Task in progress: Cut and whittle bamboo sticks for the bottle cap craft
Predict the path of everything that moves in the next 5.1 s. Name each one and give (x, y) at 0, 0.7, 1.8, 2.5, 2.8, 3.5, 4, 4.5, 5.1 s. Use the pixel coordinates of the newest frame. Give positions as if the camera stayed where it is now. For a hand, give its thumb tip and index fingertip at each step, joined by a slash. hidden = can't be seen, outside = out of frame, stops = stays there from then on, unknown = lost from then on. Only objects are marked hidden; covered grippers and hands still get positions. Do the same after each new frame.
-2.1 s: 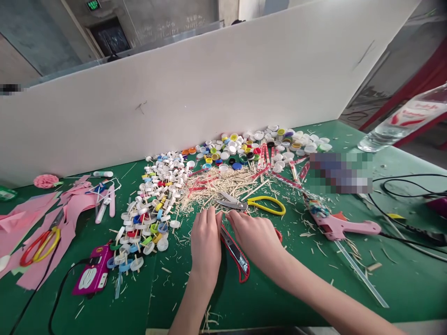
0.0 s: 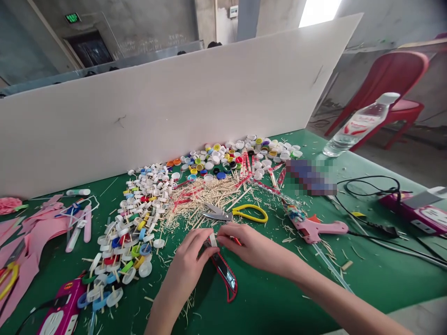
red and black utility knife: (223, 271) (223, 271) (223, 271) (223, 271) (223, 271) (221, 260) (292, 239) (272, 232) (225, 257)
white bottle cap: (212, 240) (217, 232) hidden hidden hidden hidden hidden hidden hidden
short bamboo stick: hidden hidden hidden (212, 236) (212, 236) (212, 236) (227, 245) (216, 242) (202, 238)
left hand: (213, 246)/(215, 232) (218, 239)/(220, 223) (226, 242)/(228, 230) (209, 239)/(211, 226) (186, 257)/(190, 252) (188, 255)/(192, 242) (217, 242)/(224, 244) (221, 229)/(224, 233) (202, 221)/(207, 221)
right hand: (218, 238)/(220, 249) (223, 231)/(222, 239) (269, 169)/(271, 171) (271, 169)/(278, 175) (251, 236)/(253, 240) (237, 272)/(233, 263) (291, 246)/(290, 231) (270, 240)/(267, 222) (242, 261)/(222, 246)

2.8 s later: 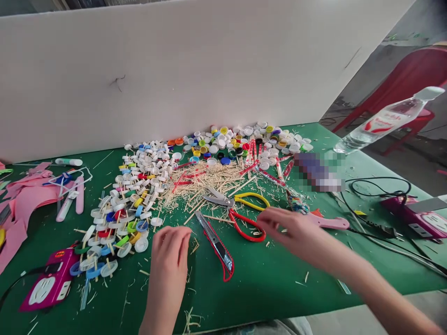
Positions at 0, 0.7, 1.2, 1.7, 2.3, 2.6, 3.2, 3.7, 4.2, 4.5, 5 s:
red and black utility knife: (217, 246) (223, 244) (303, 231) (285, 223) (229, 242) (219, 230) (217, 234) (218, 236) (217, 236) (211, 235) (211, 234)
short bamboo stick: (219, 220) (219, 220) (230, 230) (220, 226) (207, 222) (202, 223) (201, 222) (202, 222) (202, 225) stops
left hand: (187, 238)/(191, 234) (191, 236)/(195, 224) (217, 226)/(225, 229) (226, 214)/(227, 219) (206, 205)/(210, 205) (202, 206)/(208, 209) (204, 209)/(209, 212) stops
right hand: (258, 224)/(258, 228) (236, 255)/(232, 247) (297, 237)/(295, 223) (277, 229)/(274, 212) (244, 247)/(225, 230) (239, 242)/(221, 226) (241, 250)/(217, 230) (239, 252)/(221, 234) (236, 249)/(219, 231) (232, 250)/(217, 232) (232, 251)/(217, 231)

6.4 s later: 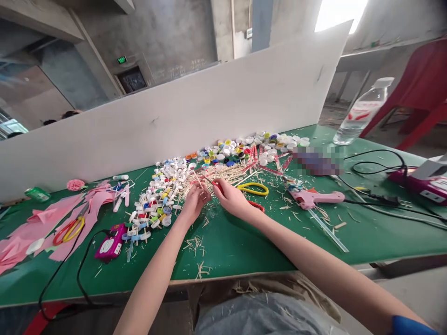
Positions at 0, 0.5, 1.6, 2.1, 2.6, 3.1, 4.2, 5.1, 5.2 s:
red and black utility knife: (213, 183) (202, 184) (210, 184) (210, 185) (211, 187) (218, 182) (210, 183) (212, 183) (215, 181)
left hand: (206, 187)/(204, 185) (211, 186)/(209, 192) (216, 188)/(212, 189) (217, 190)/(212, 190) (216, 188)/(206, 197) (219, 189)/(205, 198) (215, 186)/(207, 195) (216, 187)/(206, 197) (218, 188)/(207, 198)
right hand: (214, 185)/(213, 185) (206, 188)/(208, 185) (214, 189)/(216, 184) (215, 190)/(215, 184) (217, 190)/(217, 185) (219, 184)/(224, 183) (217, 188)/(218, 184) (216, 189)/(217, 184) (218, 185)/(222, 184)

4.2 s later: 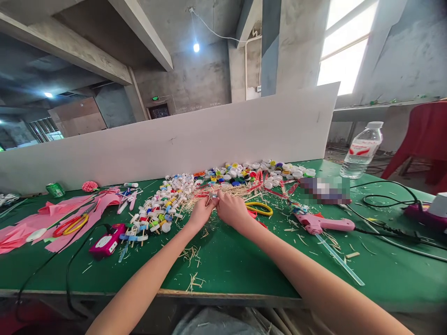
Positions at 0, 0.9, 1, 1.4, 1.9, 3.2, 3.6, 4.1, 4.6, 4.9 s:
red and black utility knife: (214, 195) (215, 196) (219, 195) (221, 189) (213, 195) (213, 195) (214, 199) (214, 200) (221, 192) (225, 187)

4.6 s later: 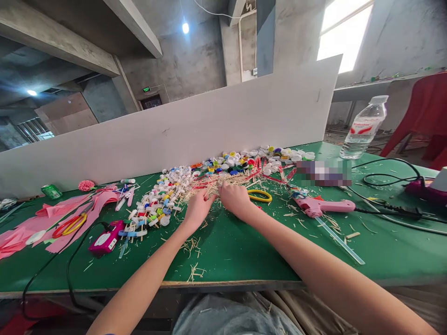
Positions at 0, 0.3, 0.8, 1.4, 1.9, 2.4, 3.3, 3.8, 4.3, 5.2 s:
red and black utility knife: (218, 181) (223, 176) (210, 184) (213, 187) (213, 184) (211, 189) (212, 190) (217, 184) (210, 182) (209, 189)
left hand: (218, 193)/(205, 201) (212, 186)/(210, 196) (209, 182)/(208, 195) (215, 188)/(204, 199) (215, 186)/(212, 196) (219, 189)/(208, 199) (215, 189)/(203, 199) (213, 188)/(206, 198) unknown

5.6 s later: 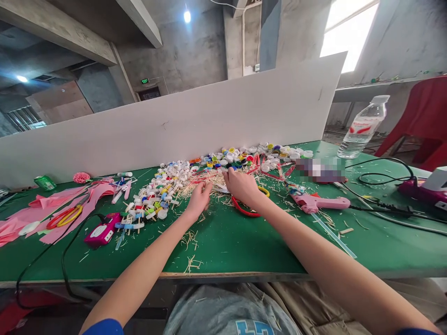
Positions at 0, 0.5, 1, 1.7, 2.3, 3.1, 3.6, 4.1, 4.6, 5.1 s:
red and black utility knife: (224, 171) (208, 181) (208, 182) (210, 181) (221, 169) (209, 179) (217, 175) (212, 179) (209, 182) (221, 173)
right hand: (223, 174)/(229, 176) (211, 184)/(214, 182) (211, 185)/(213, 181) (211, 185)/(215, 184) (223, 172)/(228, 174) (213, 184)/(214, 182) (216, 179)/(221, 180) (212, 183)/(216, 183) (212, 186)/(213, 181) (220, 180)/(225, 182)

